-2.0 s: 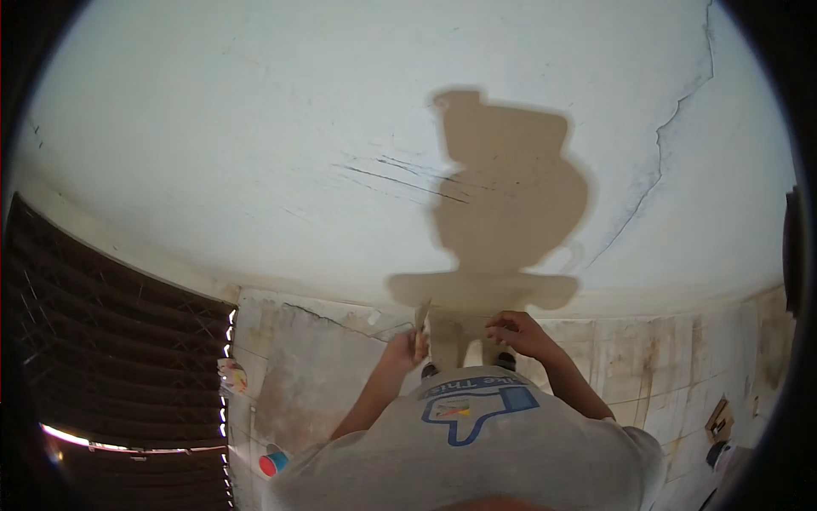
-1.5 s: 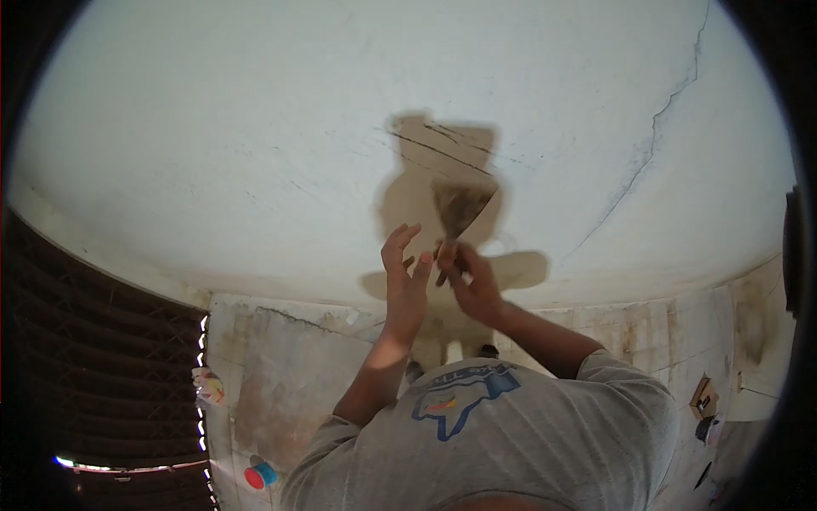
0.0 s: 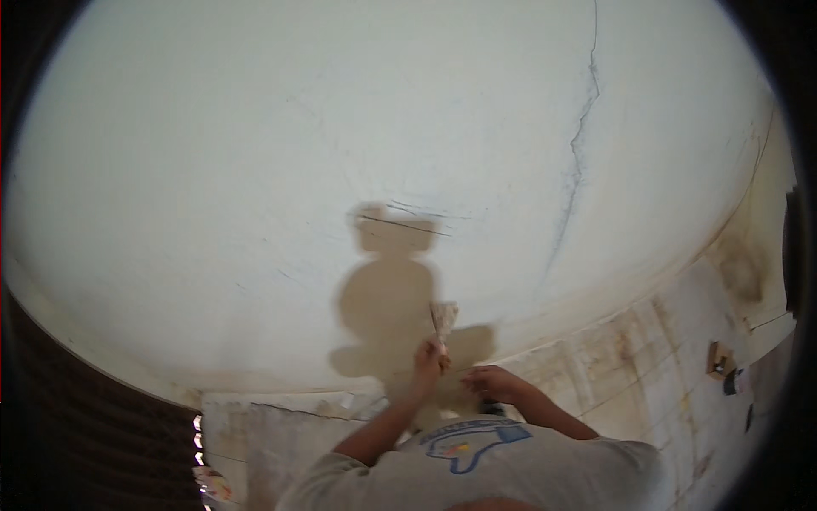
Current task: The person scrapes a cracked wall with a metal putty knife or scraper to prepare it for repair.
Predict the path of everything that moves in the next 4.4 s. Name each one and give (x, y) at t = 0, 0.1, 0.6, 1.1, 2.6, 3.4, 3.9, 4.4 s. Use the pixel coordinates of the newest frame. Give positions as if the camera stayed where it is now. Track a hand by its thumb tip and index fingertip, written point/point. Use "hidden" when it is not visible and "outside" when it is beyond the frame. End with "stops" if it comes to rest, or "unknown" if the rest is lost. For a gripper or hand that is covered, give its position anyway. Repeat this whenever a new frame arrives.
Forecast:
metal putty knife with wooden handle: (442, 331) (445, 338) (463, 294) (447, 229) (402, 296) (445, 352) (479, 192) (444, 373)
left hand: (438, 338)/(439, 342) (440, 355)/(441, 347) (416, 340)/(422, 320) (410, 362)/(417, 349) (405, 306)/(415, 325) (438, 365)/(447, 375) (413, 377)/(426, 372) (376, 384)/(389, 385)
right hand: (469, 376)/(462, 380) (475, 372)/(466, 374) (427, 331)/(422, 308) (449, 266)/(446, 257) (517, 342)/(512, 328) (458, 377)/(453, 366) (474, 225)/(441, 220) (443, 382)/(453, 383)

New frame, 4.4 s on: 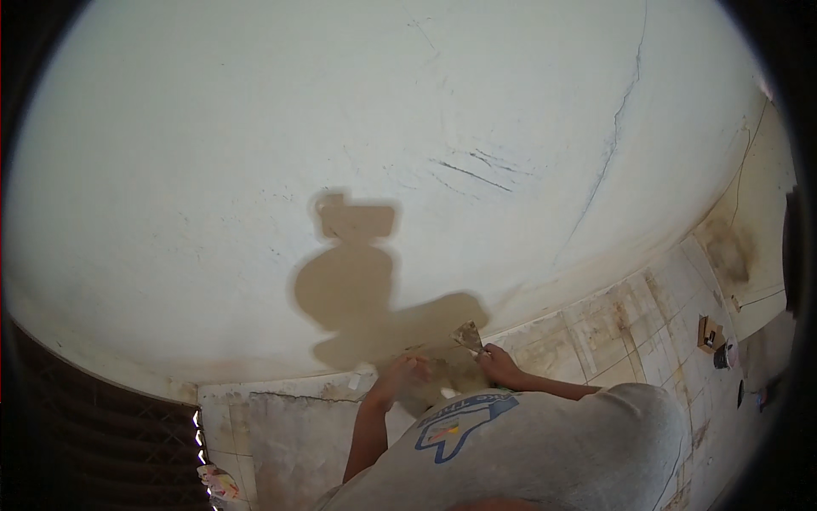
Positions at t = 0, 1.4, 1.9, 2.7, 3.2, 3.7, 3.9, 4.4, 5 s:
metal putty knife with wooden handle: (474, 342) (446, 271) (436, 255) (487, 322) (485, 269) (504, 139) (486, 218) (477, 340) (536, 190)
left hand: (415, 358)/(426, 358) (441, 270)/(465, 274) (434, 257)/(450, 273) (488, 341)/(483, 331) (461, 314)/(446, 288) (426, 356)/(427, 343) (434, 348)/(432, 333) (476, 359)/(472, 345) (459, 291)/(434, 269)
right hand: (476, 351)/(482, 353) (523, 304)/(527, 261) (526, 312)/(517, 288) (496, 359)/(491, 341) (489, 301)/(501, 267) (508, 185)/(521, 144) (491, 252)/(502, 220) (481, 336)/(482, 334) (564, 234)/(581, 233)

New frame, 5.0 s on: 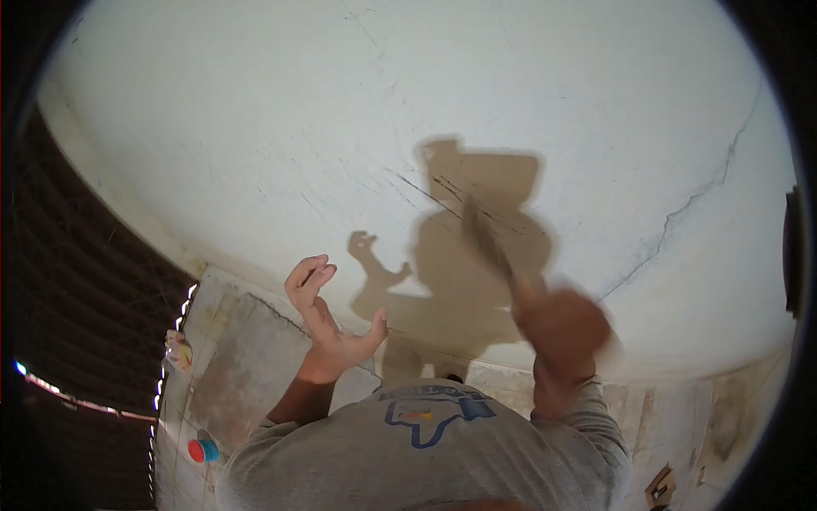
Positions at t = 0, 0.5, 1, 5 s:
metal putty knife with wooden handle: (494, 252) (477, 349) (428, 247) hidden
left hand: (371, 306)/(331, 274) (378, 322)/(348, 308) (389, 335)/(361, 320) (397, 345)/(390, 343)
right hand: (496, 319)/(520, 330) (479, 372)/(480, 335) (436, 315)/(461, 311) (445, 311)/(464, 309)

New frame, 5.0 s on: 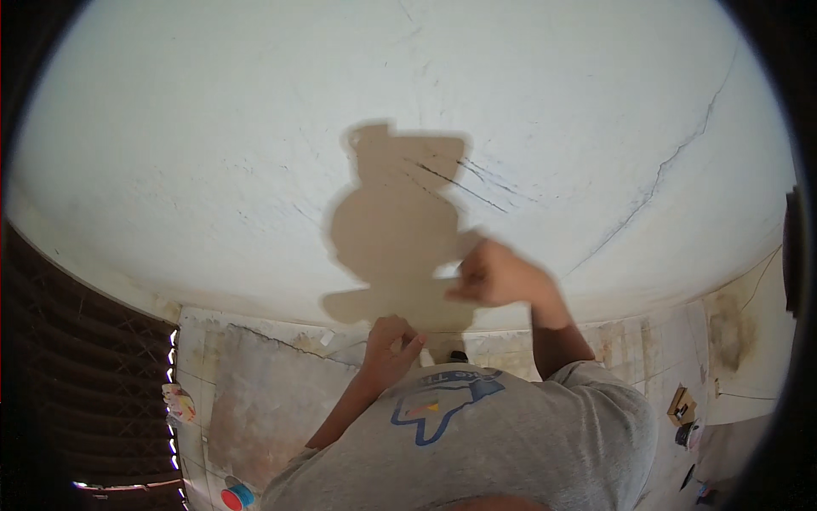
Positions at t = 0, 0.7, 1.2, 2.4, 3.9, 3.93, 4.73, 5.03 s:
metal putty knife with wooden handle: hidden hidden (507, 170) (410, 297) (421, 298) (414, 294) (463, 137) (423, 228)
left hand: (421, 340)/(413, 339) (477, 351)/(481, 320) (339, 211)/(505, 131) (471, 348)/(454, 338) (417, 338)/(412, 333) (417, 332)/(417, 330) (459, 191)/(480, 203) (425, 257)/(445, 268)
right hand: (463, 295)/(480, 288) (488, 367)/(488, 349) (529, 331)/(527, 318) (440, 327)/(421, 326) (430, 323)/(429, 314) (428, 323)/(425, 312) (539, 350)/(547, 339) (553, 352)/(557, 349)

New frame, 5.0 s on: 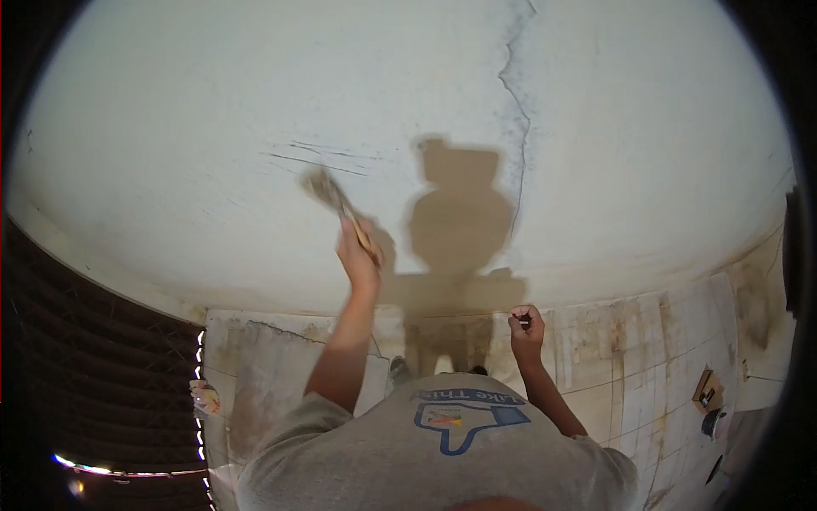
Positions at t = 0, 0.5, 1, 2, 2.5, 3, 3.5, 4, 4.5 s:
metal putty knife with wooden handle: (340, 204) (413, 335) (467, 306) (362, 145) (419, 333) (384, 165) (414, 353) (402, 207) (467, 277)
left hand: (344, 227)/(365, 235) (409, 344)/(415, 351) (461, 338)/(467, 338) (362, 316)/(370, 320) (351, 317)/(359, 323) (353, 301)/(362, 305) (339, 298)/(340, 302) (337, 291)/(337, 296) (370, 320)/(376, 326)
right hand: (510, 319)/(513, 315) (477, 350)/(479, 345) (465, 333)/(457, 322) (372, 169)/(374, 170) (425, 345)/(431, 340) (377, 198)/(385, 190) (425, 343)/(433, 347) (400, 231)/(405, 236) (461, 303)/(467, 299)

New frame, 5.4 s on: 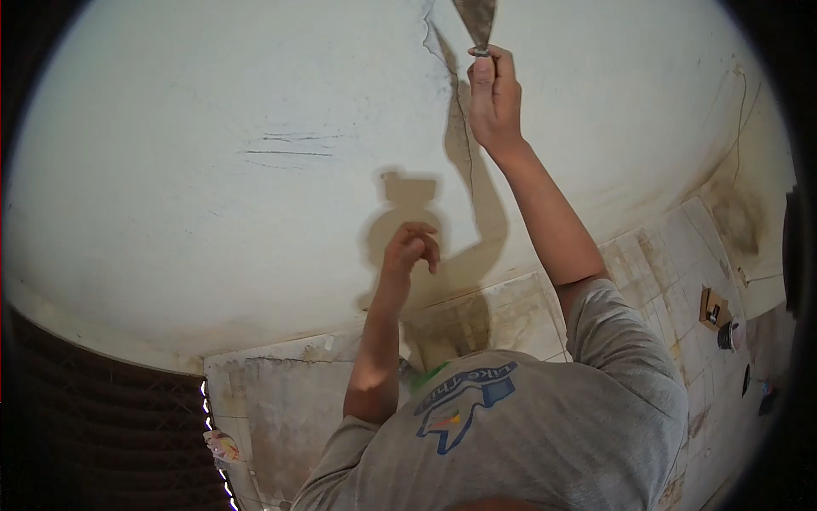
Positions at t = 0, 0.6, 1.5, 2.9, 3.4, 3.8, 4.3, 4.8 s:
metal putty knife with wooden handle: (479, 29) (499, 339) (459, 124) (492, 299) (504, 146) (506, 155) (486, 153) (473, 156)
left hand: (419, 239)/(432, 232) (449, 353)/(446, 348) (479, 335)/(481, 331) (458, 305)/(462, 303) (460, 256)/(464, 260) (449, 283)/(452, 287) (423, 269)/(427, 272) (421, 265)/(425, 266)
right hand: (481, 62)/(476, 57) (496, 359)/(495, 355) (463, 152)/(464, 151) (491, 302)/(495, 299) (503, 179)/(505, 170) (502, 172)/(500, 178) (492, 175)/(498, 180) (484, 176)/(491, 178)

